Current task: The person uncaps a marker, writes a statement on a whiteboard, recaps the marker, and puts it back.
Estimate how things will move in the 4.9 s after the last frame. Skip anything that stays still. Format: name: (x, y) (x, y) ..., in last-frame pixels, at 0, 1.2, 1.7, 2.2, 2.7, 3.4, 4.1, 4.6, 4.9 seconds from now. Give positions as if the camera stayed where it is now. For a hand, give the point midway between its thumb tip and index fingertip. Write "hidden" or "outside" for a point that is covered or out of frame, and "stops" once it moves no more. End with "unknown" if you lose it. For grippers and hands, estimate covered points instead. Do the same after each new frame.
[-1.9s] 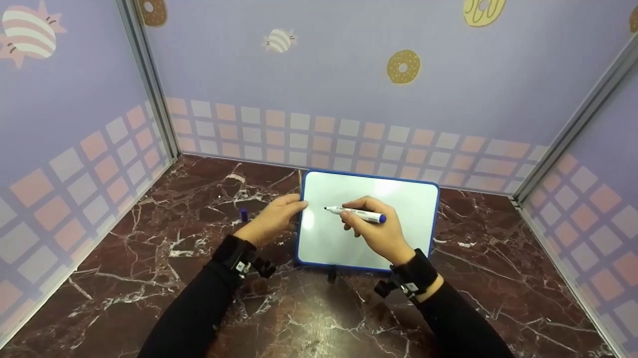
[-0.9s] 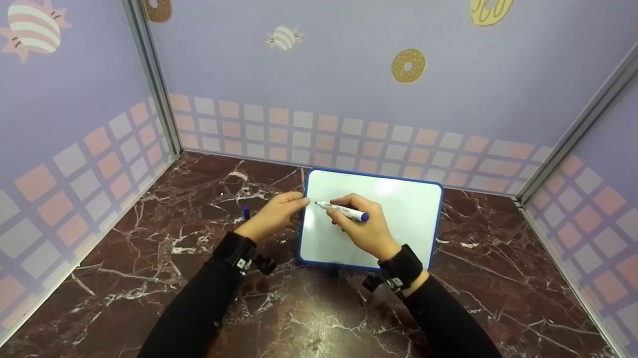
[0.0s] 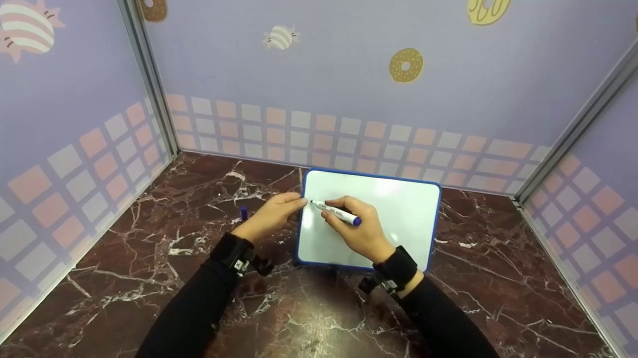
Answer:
white marker with blue end: (337, 212) (337, 219) (336, 220) (335, 222) (335, 225) (334, 227) (334, 229) (334, 228) (337, 222)
right hand: (321, 207) (321, 215) (320, 216) (321, 219) (319, 222) (319, 225) (319, 226) (319, 225) (322, 219)

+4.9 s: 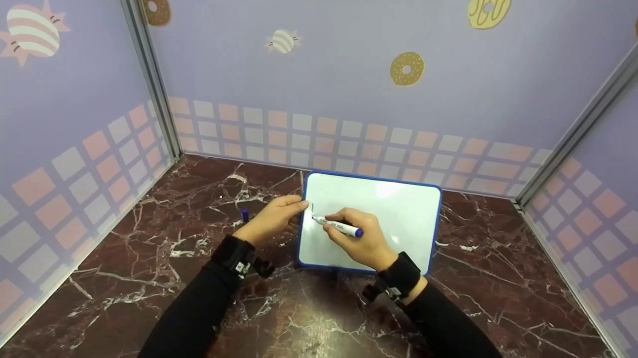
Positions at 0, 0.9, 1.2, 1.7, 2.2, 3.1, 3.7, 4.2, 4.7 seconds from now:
white marker with blue end: (338, 225) (337, 225) (338, 224) (341, 223) (344, 222) (345, 222) (345, 223) (351, 216) (349, 215)
right hand: (323, 221) (321, 221) (323, 221) (325, 220) (329, 219) (330, 218) (330, 219) (336, 212) (334, 211)

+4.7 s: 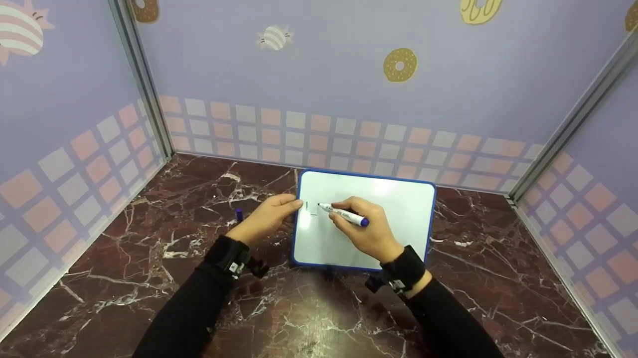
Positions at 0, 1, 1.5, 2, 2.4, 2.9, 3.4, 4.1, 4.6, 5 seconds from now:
white marker with blue end: (343, 213) (342, 218) (341, 220) (340, 224) (339, 226) (338, 227) (339, 227) (349, 219) stops
right hand: (328, 210) (326, 215) (325, 217) (324, 222) (324, 225) (323, 226) (324, 226) (332, 218) stops

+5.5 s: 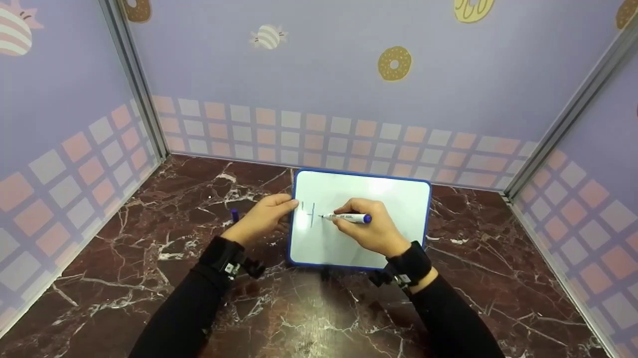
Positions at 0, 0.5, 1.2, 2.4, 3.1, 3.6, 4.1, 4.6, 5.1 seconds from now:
white marker with blue end: (347, 217) (352, 215) (350, 212) (343, 220) (347, 220) (349, 220) (350, 219) (355, 213) (361, 213)
right hand: (331, 216) (337, 213) (334, 210) (327, 219) (331, 220) (332, 220) (333, 219) (339, 211) (344, 210)

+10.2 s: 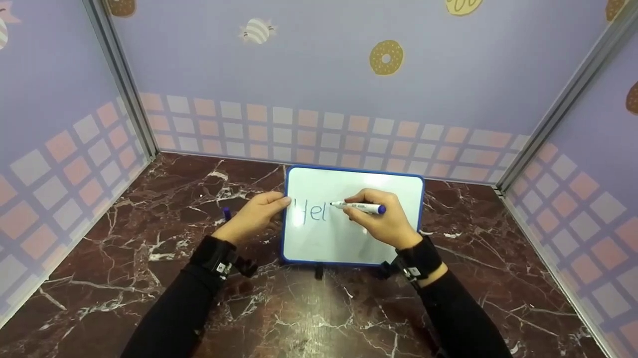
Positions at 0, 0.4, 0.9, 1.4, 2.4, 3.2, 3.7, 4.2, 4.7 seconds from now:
right hand: (341, 204) (341, 203) (340, 204) (338, 210) (337, 218) (338, 216) (342, 212) stops

